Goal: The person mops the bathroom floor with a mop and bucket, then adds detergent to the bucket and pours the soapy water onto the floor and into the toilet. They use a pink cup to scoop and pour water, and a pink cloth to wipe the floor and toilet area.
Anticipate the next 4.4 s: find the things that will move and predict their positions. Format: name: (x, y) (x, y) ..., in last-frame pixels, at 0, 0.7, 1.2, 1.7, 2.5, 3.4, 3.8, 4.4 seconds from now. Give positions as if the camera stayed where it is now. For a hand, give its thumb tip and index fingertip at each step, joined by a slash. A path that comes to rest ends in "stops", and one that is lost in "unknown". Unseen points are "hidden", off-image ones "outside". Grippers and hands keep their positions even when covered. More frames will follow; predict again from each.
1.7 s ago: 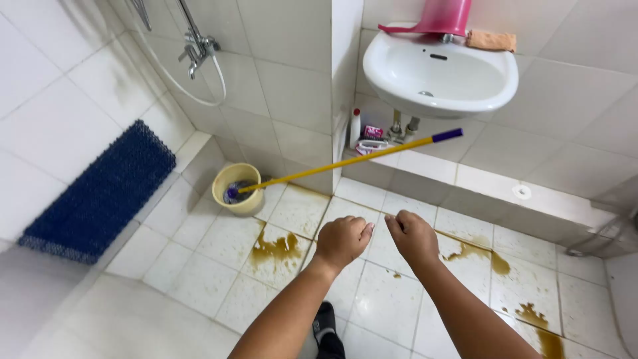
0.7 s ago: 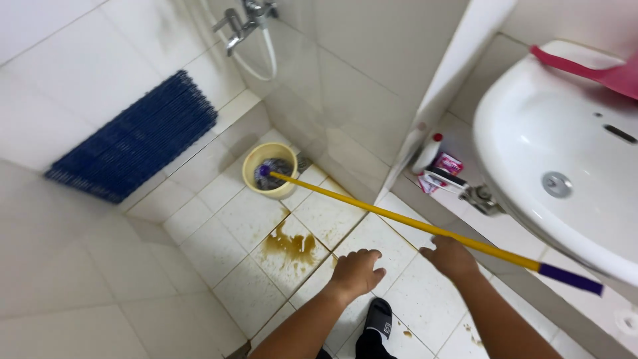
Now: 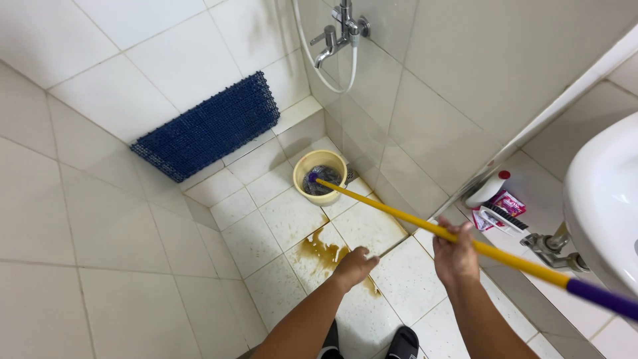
mop with yellow handle: (409, 218) (415, 241) (388, 236) (371, 226) (354, 198) (344, 224) (335, 212) (343, 216)
left hand: (378, 257)/(367, 251) (363, 206)/(377, 214) (358, 194)/(365, 197) (380, 211)/(371, 212) (320, 208)/(356, 212) (295, 167)/(332, 152) (296, 201)/(354, 193) (335, 206)/(350, 209)
right hand: (471, 221)/(454, 231) (614, 310)/(567, 314) unknown

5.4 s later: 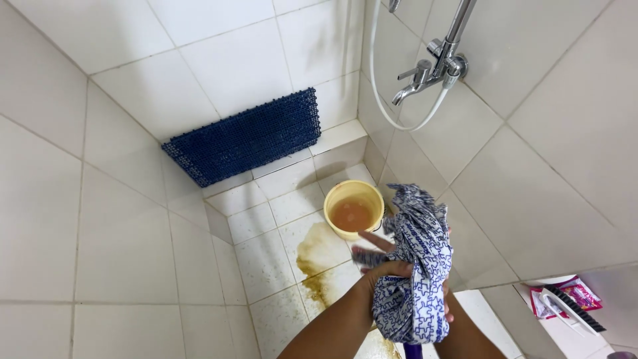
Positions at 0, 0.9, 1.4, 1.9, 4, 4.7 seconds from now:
mop with yellow handle: (415, 284) (414, 267) (437, 278) outside hidden hidden
left hand: (409, 265)/(450, 266) (427, 237)/(425, 217) (455, 246)/(441, 226) outside unknown
right hand: (447, 219)/(383, 210) (399, 174)/(409, 157) (413, 201)/(436, 185) outside unknown

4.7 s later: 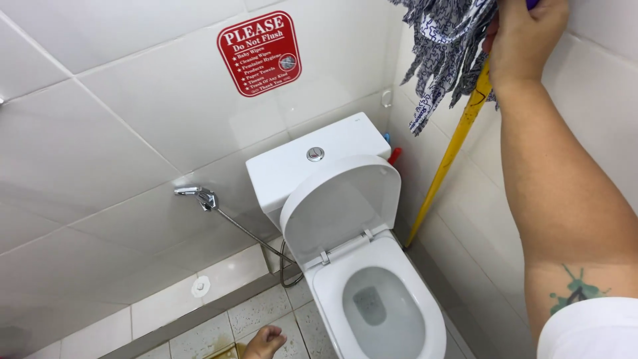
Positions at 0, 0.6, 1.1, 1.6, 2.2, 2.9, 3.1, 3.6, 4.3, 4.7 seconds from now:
mop with yellow handle: (474, 105) (437, 33) (393, 41) (370, 38) hidden hidden hidden hidden hidden hidden
right hand: outside/(502, 5) outside (391, 32)/outside (364, 67)/(360, 66) (220, 226)/(217, 227) outside outside/(2, 345) outside outside outside

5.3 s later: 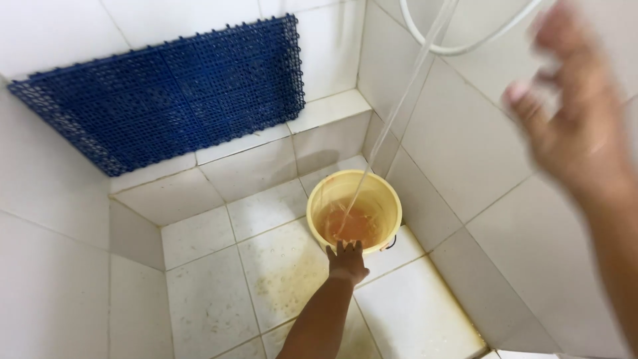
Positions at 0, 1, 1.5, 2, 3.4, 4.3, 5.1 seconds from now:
yellow plastic bucket: (354, 212) (359, 274) (386, 303) (409, 291) (345, 229) (345, 223) (342, 220)
left hand: (366, 270)/(357, 241) (365, 307)/(361, 304) (355, 292)/(350, 292) (357, 297)/(356, 288) (349, 273)/(350, 253) (346, 265)/(348, 245) (359, 288)/(351, 251)
right hand: (508, 96)/(534, 39) (375, 301)/(376, 297) (353, 292)/(360, 283) (351, 295)/(363, 281) outside outside outside

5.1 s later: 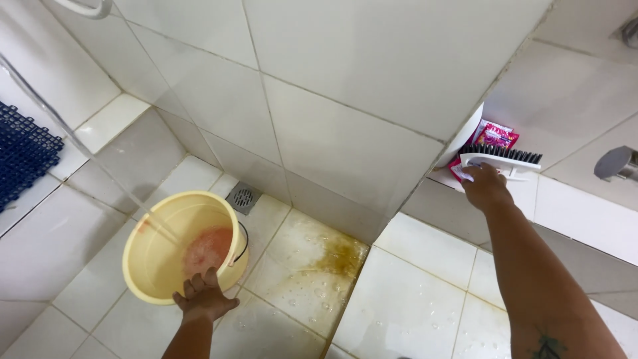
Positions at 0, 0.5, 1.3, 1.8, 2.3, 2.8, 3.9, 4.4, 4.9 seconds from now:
yellow plastic bucket: (185, 248) (190, 245) (189, 241) (190, 244) (174, 291) stops
white scrub brush with black bristles: (500, 162) (532, 164) (550, 190) (550, 190) (550, 190) (550, 190) hidden hidden hidden
pink Surf detergent sachet: (465, 170) (465, 170) (499, 138) (430, 213) (280, 266) (197, 293) (161, 294) (143, 294) (130, 294)
left hand: (238, 305)/(214, 272) (240, 299)/(216, 270) (241, 298)/(214, 265) (285, 266)/(252, 244) (287, 256)/(282, 239) (241, 263)/(235, 249) (185, 280)/(186, 271) (160, 284)/(156, 275) (164, 286)/(156, 281)
right hand: (464, 181)/(462, 169) (511, 177)/(523, 175) (491, 150)/(494, 140) (425, 208)/(423, 205) (289, 234)/(293, 234) (248, 241)/(257, 233) (221, 251)/(218, 250) (225, 259)/(225, 254) (200, 241)/(199, 250)

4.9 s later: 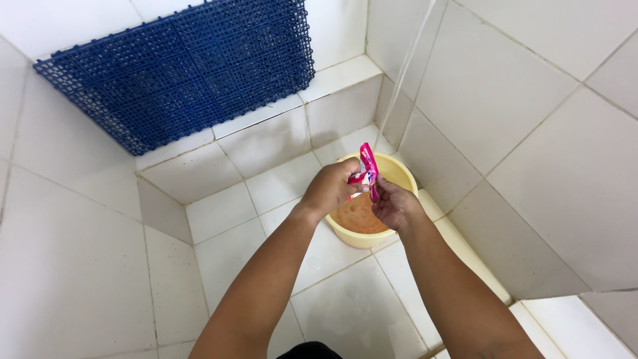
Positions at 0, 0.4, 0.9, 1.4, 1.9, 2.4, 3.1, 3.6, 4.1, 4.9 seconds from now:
pink Surf detergent sachet: (367, 173) (383, 189) (375, 205) (372, 205) (363, 188) (373, 176) (370, 172) (371, 189) (368, 173) (363, 181)
left hand: (370, 186)/(364, 180) (353, 172)/(364, 174) (371, 177)/(372, 184) (364, 178)/(366, 181) (362, 175)/(362, 176) (354, 176)/(368, 181) (360, 172)/(365, 168) (350, 175)/(356, 173) (361, 172)/(362, 180) (351, 172)/(361, 151)
right hand: (381, 175)/(376, 181) (377, 174)/(370, 173) (377, 178)/(370, 179) (383, 174)/(373, 178) (379, 177)/(381, 179) (382, 182)/(379, 174) (386, 171)/(378, 171) (374, 170)/(372, 174) (373, 182)/(368, 185) (365, 171)/(360, 168)

